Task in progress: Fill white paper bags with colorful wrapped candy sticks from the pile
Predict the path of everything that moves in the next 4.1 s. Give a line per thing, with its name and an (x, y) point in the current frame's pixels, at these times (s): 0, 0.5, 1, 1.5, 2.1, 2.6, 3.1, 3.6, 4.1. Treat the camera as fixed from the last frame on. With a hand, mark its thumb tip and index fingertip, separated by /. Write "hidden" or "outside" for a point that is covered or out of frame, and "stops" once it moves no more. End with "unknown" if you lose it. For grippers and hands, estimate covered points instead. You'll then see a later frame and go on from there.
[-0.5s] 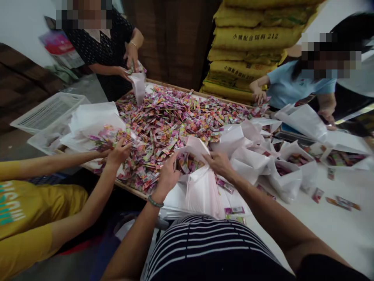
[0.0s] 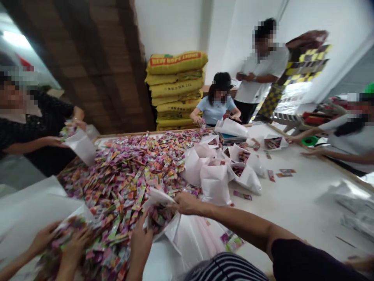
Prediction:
white paper bag: (161, 214) (156, 211) (161, 225) (169, 213) (198, 141) (191, 142) stops
white paper bag: hidden hidden hidden hidden hidden hidden (194, 233) (199, 232) (192, 252)
left hand: (148, 228)/(146, 209) (146, 225)/(142, 209) (153, 233)/(130, 224) (166, 234)/(168, 237) (190, 150)/(193, 147) (165, 196)/(160, 191) (188, 236)/(185, 233) (188, 237)/(191, 226) (184, 265)/(184, 244)
right hand: (169, 204)/(174, 209) (174, 216)/(170, 216) (177, 223)/(177, 225) (177, 222)/(174, 211) (213, 202)/(209, 206) (198, 197)/(198, 197) (195, 219)/(196, 222) (204, 225)/(203, 222) (152, 225)/(145, 209)

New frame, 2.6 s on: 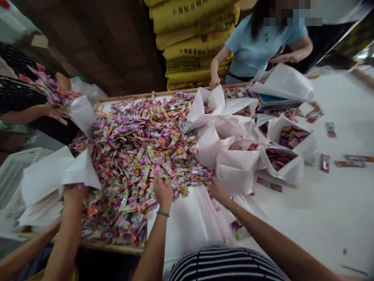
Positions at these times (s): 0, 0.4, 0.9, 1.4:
white paper bag: hidden (198, 217) (204, 217) (195, 234)
left hand: (167, 180)/(162, 173) (192, 219)/(189, 214) (192, 221)/(196, 209) (185, 244)/(188, 224)
right hand: (207, 181)/(207, 179) (201, 201)/(201, 203) (210, 210)/(209, 205) (154, 207)/(146, 192)

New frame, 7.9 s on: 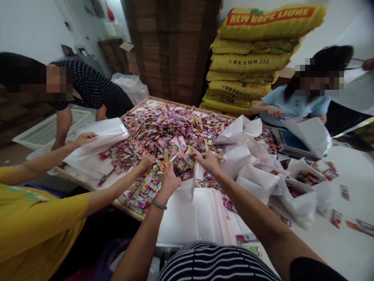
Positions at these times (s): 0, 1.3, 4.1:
white paper bag: (187, 176) (193, 160) hidden
handful of colorful candy sticks: (183, 156) (191, 165) hidden
left hand: (180, 176)/(174, 159) (196, 170)/(182, 157) unknown
right hand: (194, 154)/(199, 161) (216, 149)/(218, 148) (238, 196)/(233, 197)

